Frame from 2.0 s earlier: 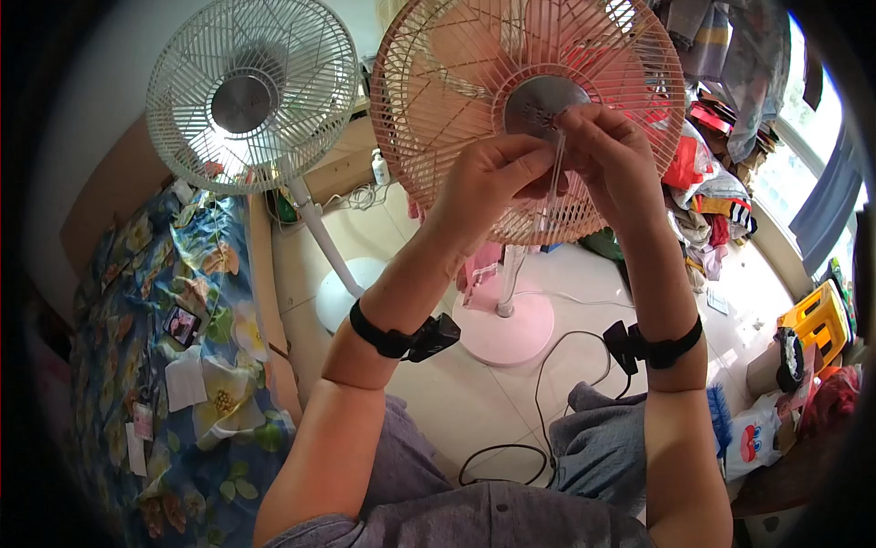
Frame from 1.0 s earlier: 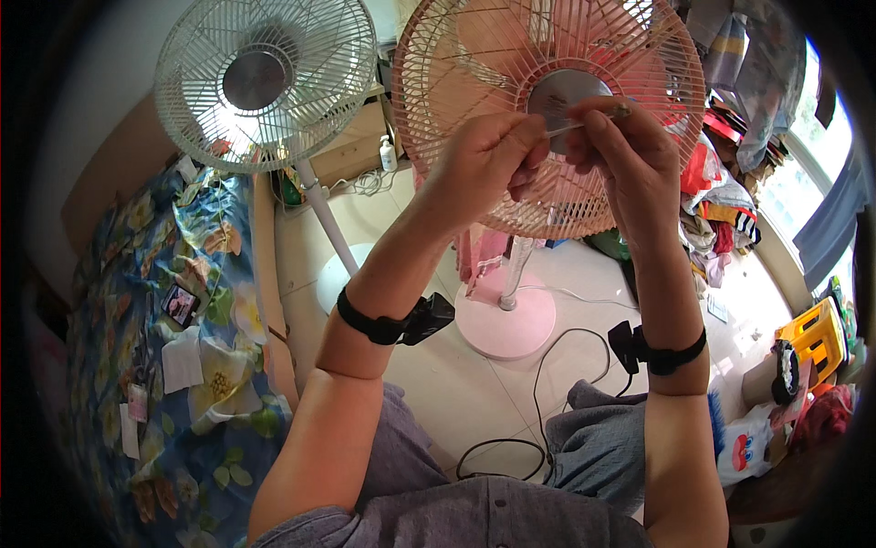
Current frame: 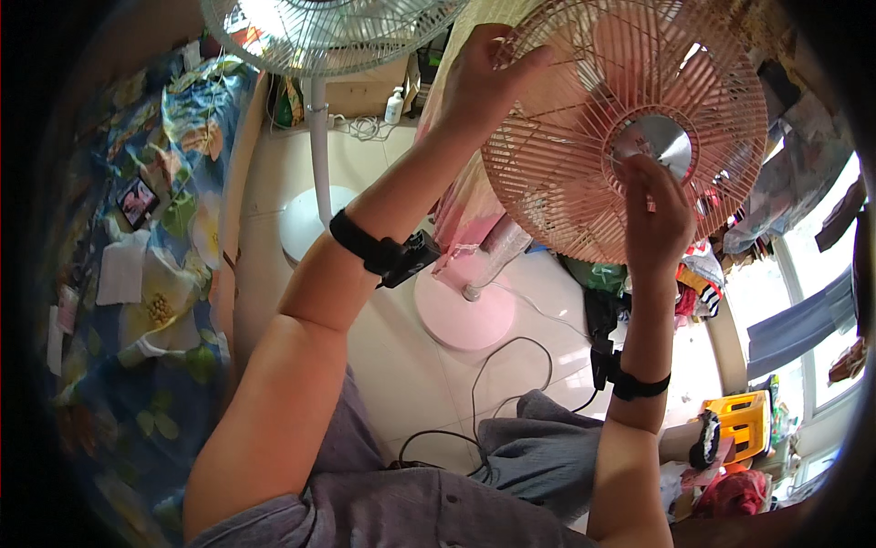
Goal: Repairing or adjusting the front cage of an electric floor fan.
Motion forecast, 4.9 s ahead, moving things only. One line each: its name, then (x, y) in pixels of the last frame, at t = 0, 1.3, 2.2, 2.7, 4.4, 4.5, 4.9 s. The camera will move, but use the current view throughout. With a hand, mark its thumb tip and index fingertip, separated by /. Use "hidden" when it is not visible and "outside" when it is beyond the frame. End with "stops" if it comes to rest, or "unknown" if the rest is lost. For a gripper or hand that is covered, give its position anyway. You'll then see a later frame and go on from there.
thin white cotton swab: (620, 163) (624, 158) (624, 161) (614, 169) (624, 193) (624, 193) (617, 183)
left hand: (549, 58)/(511, 37) (550, 45)/(511, 33) (530, 48)/(510, 32) (523, 53)/(509, 30) (527, 64)/(503, 43) (528, 64)/(503, 42) (527, 56)/(502, 35)
right hand: (629, 171)/(630, 161) (642, 164)/(639, 154) (643, 167)/(639, 158) (621, 175)/(621, 163) (633, 202)/(632, 190) (634, 202)/(632, 190) (626, 194)/(625, 182)

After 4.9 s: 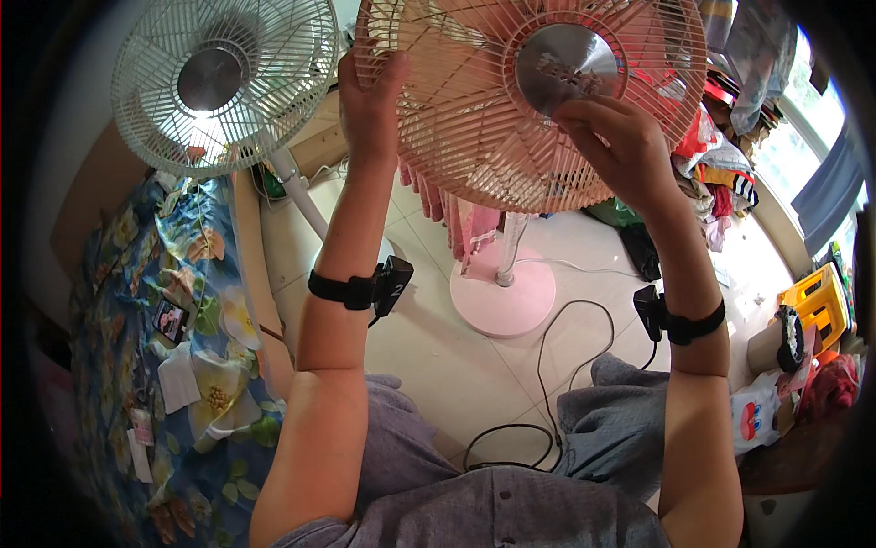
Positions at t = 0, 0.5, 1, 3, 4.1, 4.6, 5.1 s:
thin white cotton swab: (553, 121) (566, 127) (566, 123) (581, 134) (589, 125) (586, 122) (578, 128)
left hand: (400, 52)/(378, 44) (399, 53)/(379, 42) (399, 55)/(377, 46) (397, 58)/(378, 49) (401, 53)/(380, 45) (399, 58)/(376, 44) (419, 40)/(390, 33)
right hand: (569, 127)/(561, 115) (585, 135)/(576, 119) (585, 129)/(577, 114) (593, 136)/(585, 121) (606, 129)/(596, 117) (597, 129)/(590, 116) (594, 142)/(579, 125)

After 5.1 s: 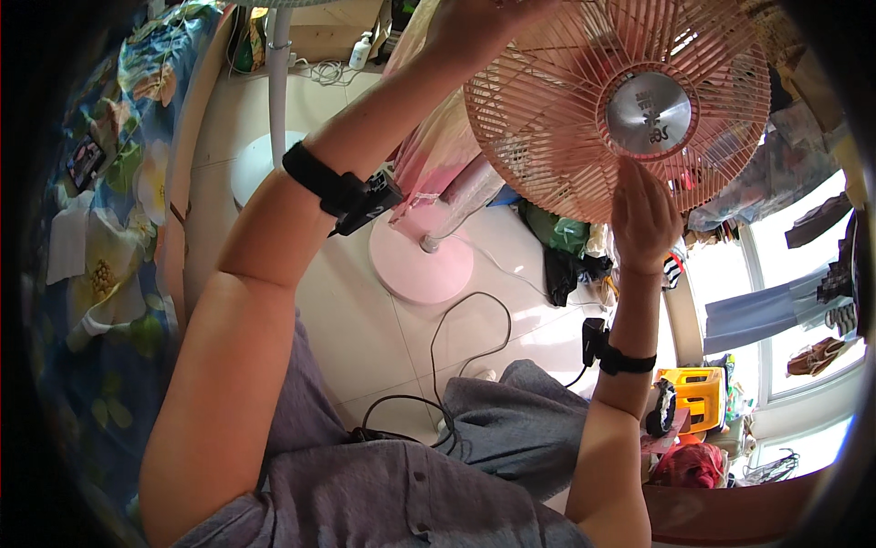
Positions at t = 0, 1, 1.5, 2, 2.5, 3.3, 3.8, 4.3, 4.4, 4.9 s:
thin white cotton swab: (619, 158) (615, 155) (627, 155) (634, 159) (626, 151) (655, 172) (640, 161) (644, 173) (626, 173) (537, 174)
left hand: outside outside outside outside outside outside outside (463, 69)/(455, 56) (467, 115)/(457, 104) (453, 131)/(458, 115)
right hand: (622, 175)/(624, 157) (626, 168)/(627, 156) (638, 164)/(636, 153) (647, 166)/(647, 154) (632, 163)/(633, 154) (665, 174)/(663, 160) (648, 173)/(650, 162) (653, 184)/(652, 179) (661, 189)/(660, 181) (544, 185)/(548, 182)

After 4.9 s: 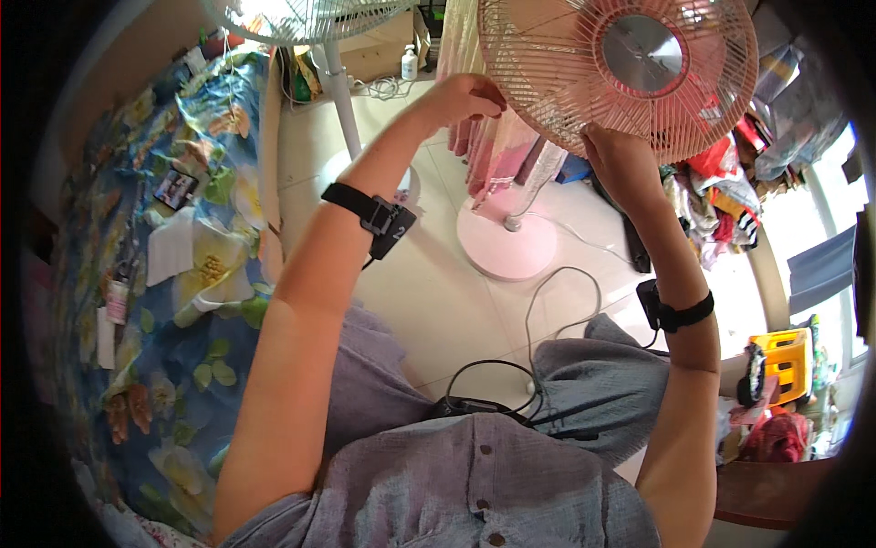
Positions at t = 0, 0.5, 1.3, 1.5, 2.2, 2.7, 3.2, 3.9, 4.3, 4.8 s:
thin white cotton swab: (580, 132) (570, 105) (580, 97) (557, 114) (586, 107) (570, 98) (573, 98) (553, 89) (557, 85) (537, 87)
left hand: (502, 111)/(504, 97) (527, 74)/(517, 50) (527, 72)/(528, 49) (525, 74)/(527, 51) (524, 76)/(523, 56) (523, 78)/(523, 57) (524, 78)/(519, 60) (515, 91)/(526, 52) stops
right hand: (588, 140)/(592, 137) (579, 108)/(585, 110) (592, 97)/(592, 92) (572, 114)/(574, 110) (598, 99)/(603, 102) (579, 102)/(588, 105) (587, 98)/(596, 101) (566, 96)/(576, 104) (575, 92)/(572, 82) (554, 97)/(558, 97)

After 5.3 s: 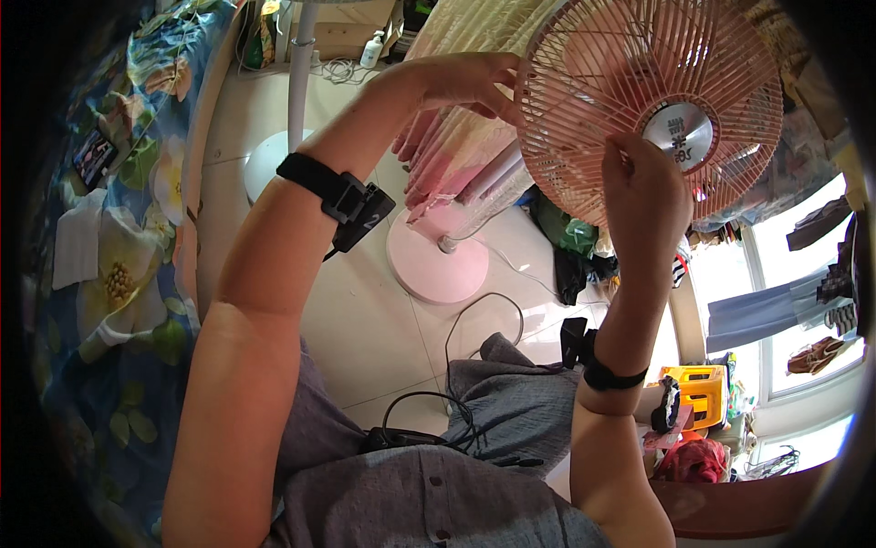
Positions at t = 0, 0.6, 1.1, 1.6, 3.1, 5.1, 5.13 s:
thin white cotton swab: (600, 136) (589, 129) (564, 120) (577, 117) (603, 100) (597, 91) (599, 90)
left hand: (523, 122)/(536, 83) (521, 122)/(535, 81) (524, 127)/(536, 85) (525, 126)/(531, 80) (556, 133)/(561, 95) (565, 131)/(553, 68) (565, 130)/(555, 65)
right hand: (613, 146)/(616, 146) (597, 138)/(603, 145) (578, 130)/(583, 126) (587, 130)/(592, 126) (619, 114)/(623, 109) (616, 104)/(617, 96) (618, 104)/(618, 96)

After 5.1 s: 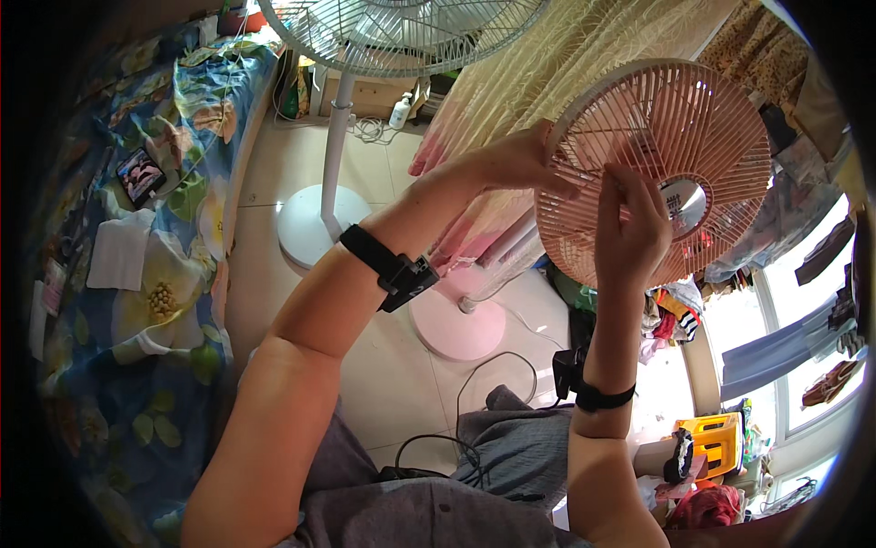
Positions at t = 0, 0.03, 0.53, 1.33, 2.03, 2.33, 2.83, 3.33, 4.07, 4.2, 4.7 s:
thin white cotton swab: (597, 167) (598, 166) (597, 168) (620, 174) (606, 176) (614, 179) (613, 180) (593, 169) (631, 190) (619, 189) (607, 175)
left hand: (572, 201)/(563, 141) (572, 200)/(565, 137) (573, 195)/(569, 140) (569, 191)/(563, 129) (571, 190)/(562, 129) (568, 191)/(558, 131) (572, 190)/(558, 143) (571, 193)/(564, 131) (570, 197)/(557, 125) (564, 196)/(556, 128) (558, 188)/(562, 131)
right hand: (613, 177)/(614, 170) (614, 177)/(615, 170) (611, 173)/(617, 173) (633, 177)/(634, 175) (622, 181)/(627, 178) (631, 186)/(633, 183) (629, 181)/(635, 190) (608, 177)/(609, 182) (637, 195)/(639, 203) (636, 194)/(638, 202) (620, 182)/(623, 188)

